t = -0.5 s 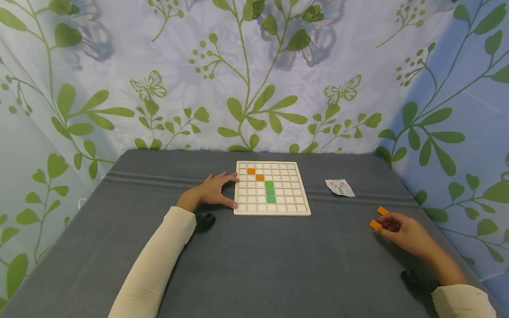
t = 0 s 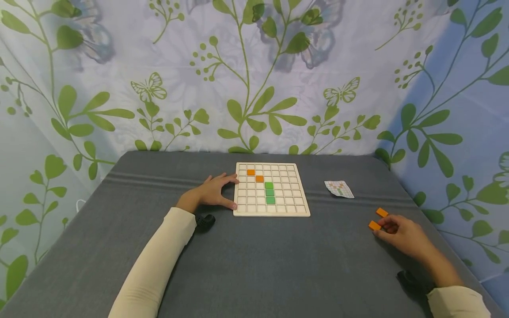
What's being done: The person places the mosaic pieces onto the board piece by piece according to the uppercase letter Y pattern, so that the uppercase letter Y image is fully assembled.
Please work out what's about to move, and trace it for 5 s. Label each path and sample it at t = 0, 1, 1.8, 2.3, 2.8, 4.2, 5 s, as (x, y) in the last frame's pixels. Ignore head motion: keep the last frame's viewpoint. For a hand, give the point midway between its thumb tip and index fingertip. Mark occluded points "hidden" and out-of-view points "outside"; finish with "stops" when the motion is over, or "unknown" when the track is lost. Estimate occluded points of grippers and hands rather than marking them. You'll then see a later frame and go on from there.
orange mosaic tile: (375, 226) (364, 215) (287, 179) (277, 179) stops
right hand: (381, 231) (370, 219) (293, 180) (283, 180) (282, 180) (386, 214) (389, 218)

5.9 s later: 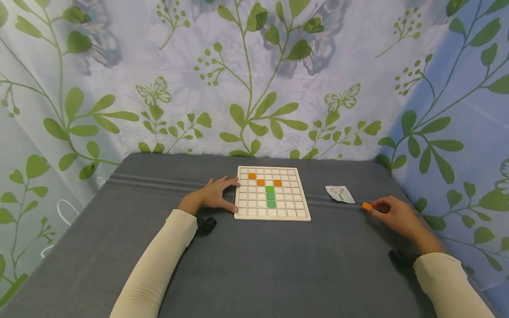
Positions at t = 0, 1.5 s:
orange mosaic tile: (367, 207) (285, 177)
right hand: (374, 210) (290, 178)

